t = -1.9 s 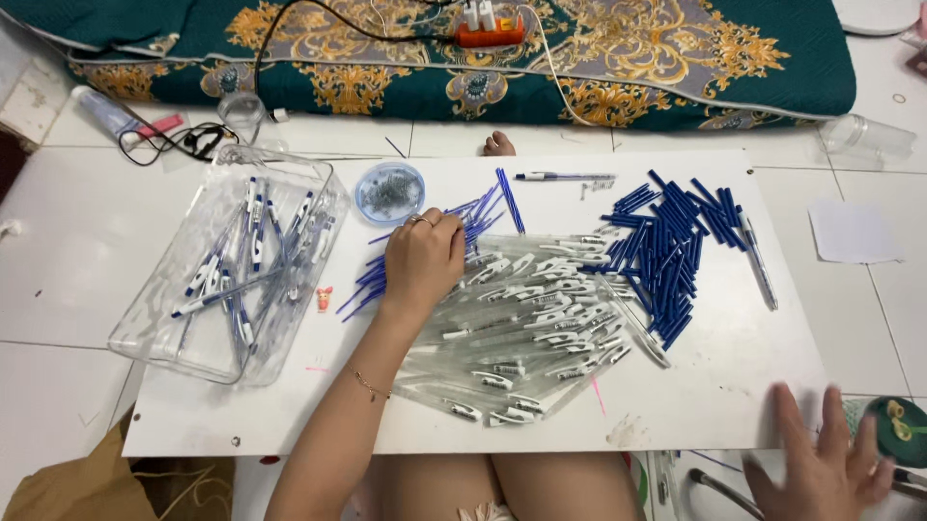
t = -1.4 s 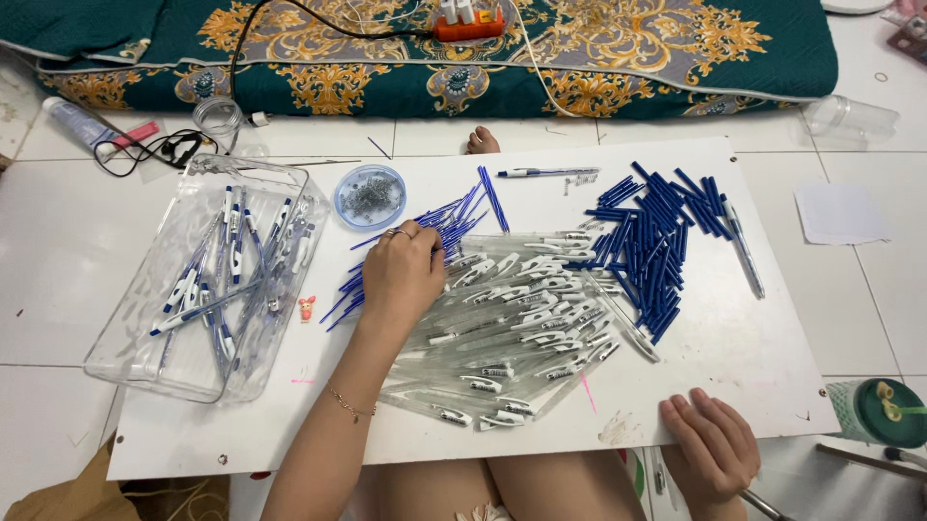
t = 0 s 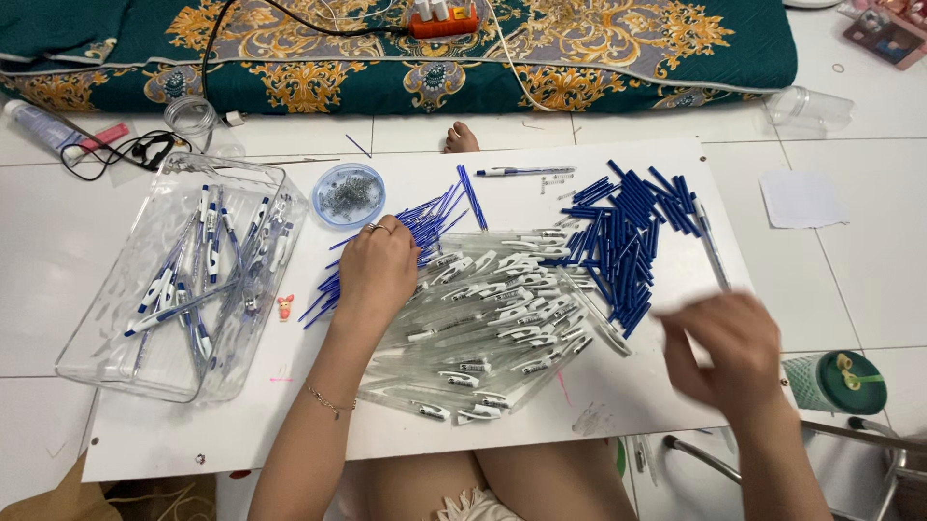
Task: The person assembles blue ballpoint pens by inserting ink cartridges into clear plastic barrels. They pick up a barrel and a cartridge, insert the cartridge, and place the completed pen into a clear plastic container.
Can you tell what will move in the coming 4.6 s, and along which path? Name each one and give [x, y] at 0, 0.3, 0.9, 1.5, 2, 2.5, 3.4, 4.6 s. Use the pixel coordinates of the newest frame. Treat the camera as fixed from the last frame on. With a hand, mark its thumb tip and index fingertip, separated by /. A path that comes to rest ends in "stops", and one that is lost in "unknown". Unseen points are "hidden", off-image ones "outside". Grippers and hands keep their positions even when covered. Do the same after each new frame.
thin blue ink cartridge: hidden hidden hidden [465, 225] [457, 221] [467, 224] [494, 240] [494, 243]
left hand: [415, 249]/[405, 246] [423, 227]/[416, 230] [426, 232]/[439, 209] [457, 235]/[454, 231] [442, 221]/[440, 218] [455, 234]/[454, 233] [478, 248]/[479, 246] [493, 247]/[493, 252]
right hand: [676, 317]/[654, 321] [556, 221]/[548, 221] [546, 232]/[543, 232] [566, 258]/[579, 262] [573, 223]/[571, 215] [570, 224]/[567, 220] [530, 243]/[524, 242] [571, 221]/[567, 199]

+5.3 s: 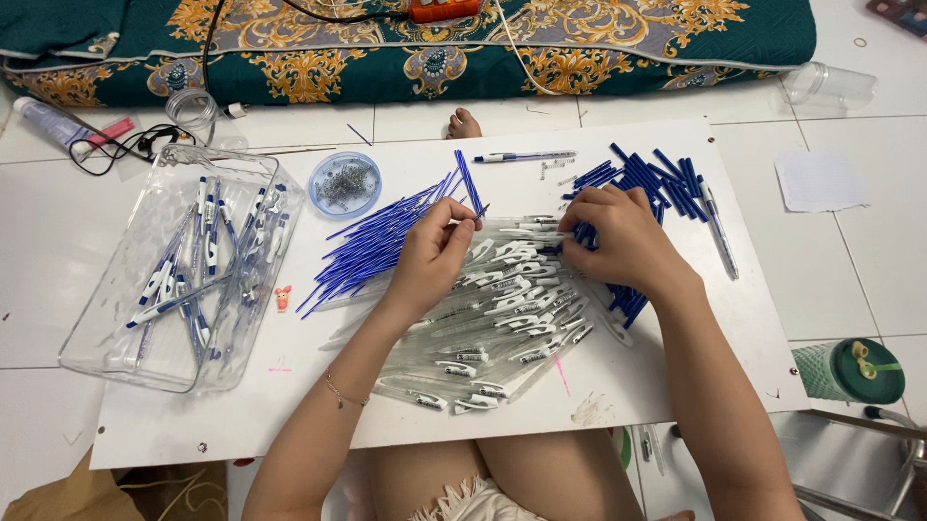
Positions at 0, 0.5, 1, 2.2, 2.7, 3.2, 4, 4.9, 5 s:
clear pen barrel with white clip: hidden [640, 116] [664, 188] [533, 266] [508, 235] [510, 237] [501, 229] [508, 228] [510, 230]
thin blue ink cartridge: [466, 221] [479, 232] [487, 240] [530, 269] [506, 238] [506, 240] [497, 230] [503, 228] [505, 230]
short dark blue pen tube: hidden hidden hidden hidden hidden [593, 239] [583, 211] [603, 208] [593, 212]
left hand: [468, 226]/[477, 229] [485, 233]/[490, 241] [495, 244]/[497, 252] [528, 284]/[544, 237] [497, 248]/[512, 238] [496, 247]/[515, 240] [481, 234]/[498, 231] [483, 236]/[506, 220] [487, 238]/[509, 224]
right hand: [565, 245]/[565, 236] [710, 157]/[714, 160] [723, 174]/[735, 164] [540, 271]/[582, 219] [576, 256]/[571, 240] [585, 248]/[580, 238] [606, 214]/[606, 208] [578, 218]/[583, 205] [569, 220]/[575, 207]

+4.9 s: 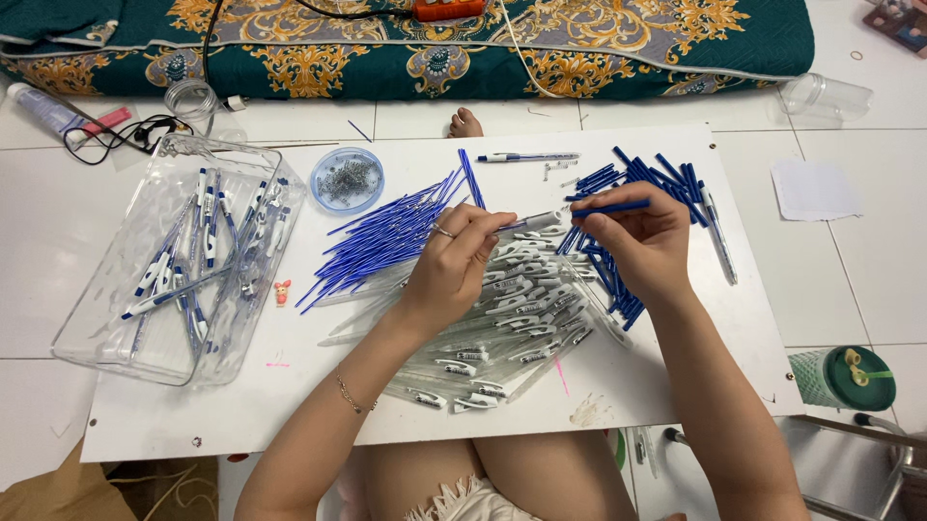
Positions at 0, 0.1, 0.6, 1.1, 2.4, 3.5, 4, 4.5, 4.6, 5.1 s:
short dark blue pen tube: [610, 208] [600, 212] [583, 221] [561, 222] [525, 237] hidden hidden hidden hidden hidden
left hand: [491, 233]/[514, 218] [493, 235]/[517, 221] [485, 232]/[512, 223] [466, 228]/[504, 221] [471, 227]/[490, 231] [186, 251]/[153, 235] [341, 198]/[343, 191] [397, 247]/[395, 246] [399, 243]/[397, 245] [410, 218]/[400, 222]
right hand: [584, 218]/[590, 205] [576, 220]/[582, 206] [567, 233]/[563, 204] [579, 217]/[575, 213] [542, 243]/[541, 227] [572, 214]/[571, 207] [577, 214]/[573, 212] [577, 216]/[577, 213] stops

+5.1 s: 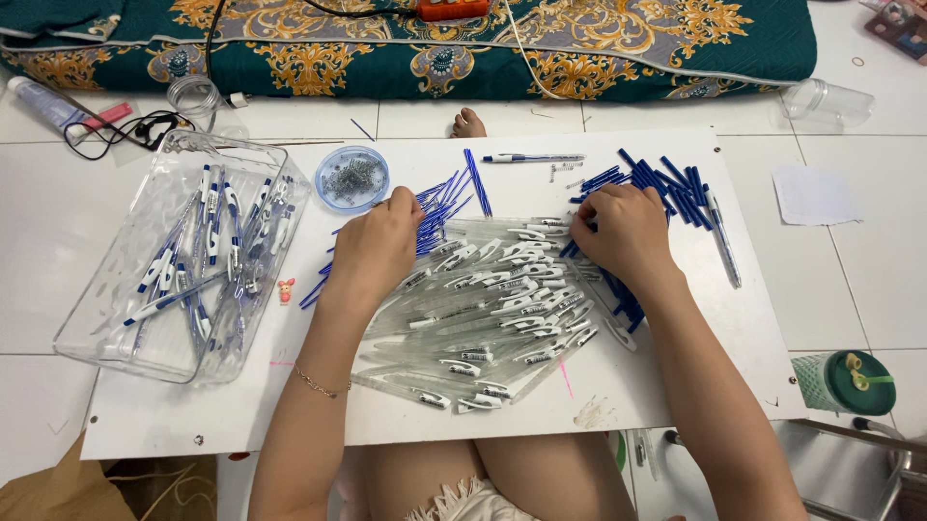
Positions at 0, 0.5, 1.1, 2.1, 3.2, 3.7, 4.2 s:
thin blue ink cartridge: [422, 207] [459, 206] [503, 235] [499, 238] [504, 244] [505, 252] hidden
clear pen barrel with white clip: hidden hidden hidden hidden [522, 241] [511, 252] [553, 284]
left hand: [417, 215]/[407, 219] [431, 224]/[453, 216] [489, 241]/[497, 237] [487, 247]/[493, 237] [491, 248]/[485, 250] [493, 256]/[486, 256] [542, 322]/[530, 295]
right hand: [581, 218]/[584, 219] [583, 218]/[580, 215] [537, 238]/[534, 237] [524, 244]/[517, 230] [525, 242]/[527, 233] [519, 249]/[518, 247] [546, 287]/[556, 273]

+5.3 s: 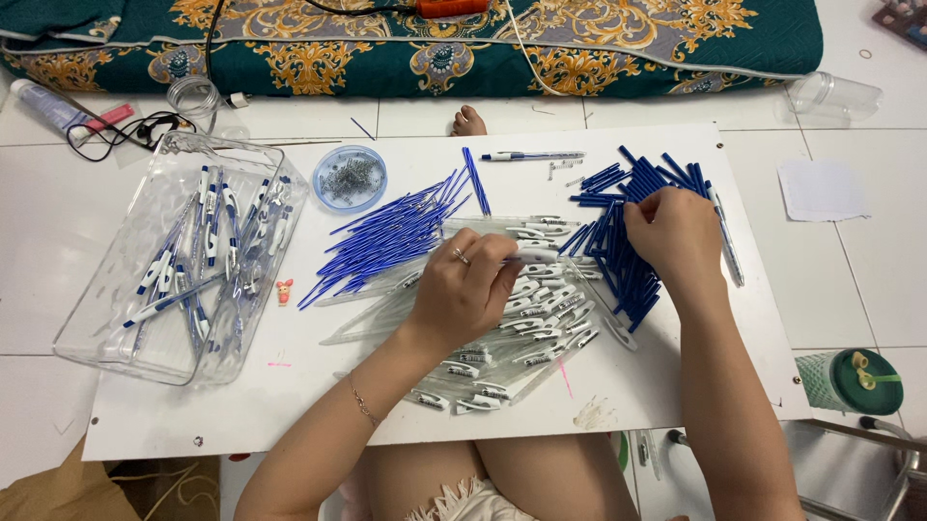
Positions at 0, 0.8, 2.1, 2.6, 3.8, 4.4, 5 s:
short dark blue pen tube: [639, 211] [568, 247] [544, 247] [534, 245] hidden hidden hidden
thin blue ink cartridge: hidden hidden hidden hidden hidden [425, 214] [492, 239]
left hand: [519, 262]/[516, 250] [500, 244]/[495, 251] [495, 238]/[493, 246] [490, 233]/[486, 240] [405, 222]/[404, 218] [418, 234]/[411, 232] [486, 242]/[482, 243]
right hand: [629, 216]/[642, 220] [571, 247]/[579, 239] [547, 249]/[549, 244] [537, 245]/[540, 240] [578, 226]/[575, 223] [570, 209]/[562, 208] [526, 239]/[517, 239]

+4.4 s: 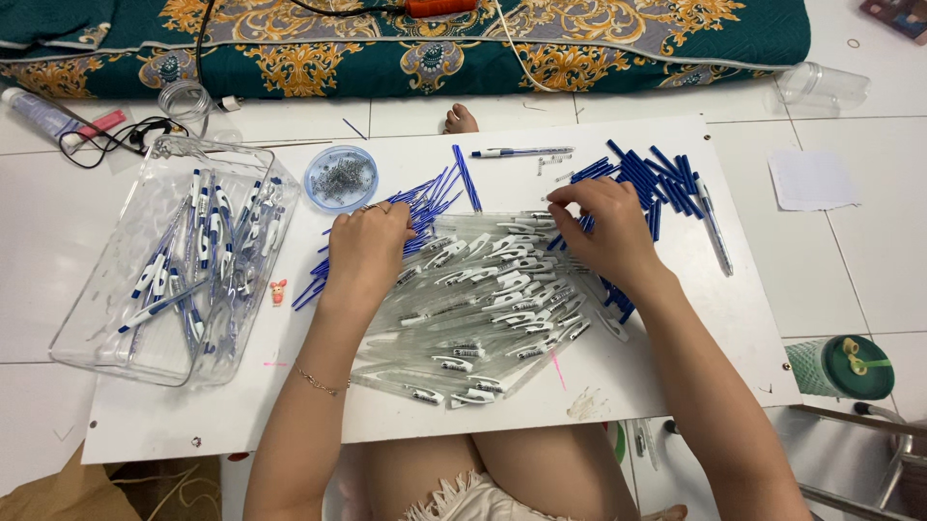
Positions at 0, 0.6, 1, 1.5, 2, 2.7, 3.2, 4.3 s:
thin blue ink cartridge: [414, 211] [478, 234] [484, 239] [479, 238] [474, 233] [473, 232] [487, 242] [590, 263]
clear pen barrel with white clip: hidden hidden hidden hidden [482, 276] [540, 212] [505, 233] [525, 266]
left hand: [407, 232]/[400, 230] [472, 237]/[468, 238] [477, 243]/[475, 247] [478, 244]/[470, 245] [466, 241]/[462, 247] [463, 239]/[459, 245] [473, 253]/[472, 253] [526, 278]/[525, 255]
right hand: [556, 204]/[548, 202] [512, 234]/[503, 234] [511, 236]/[504, 235] [494, 260]/[490, 234] [492, 282]/[499, 274] [542, 217]/[531, 178] [508, 244]/[495, 233] [528, 276]/[526, 247]

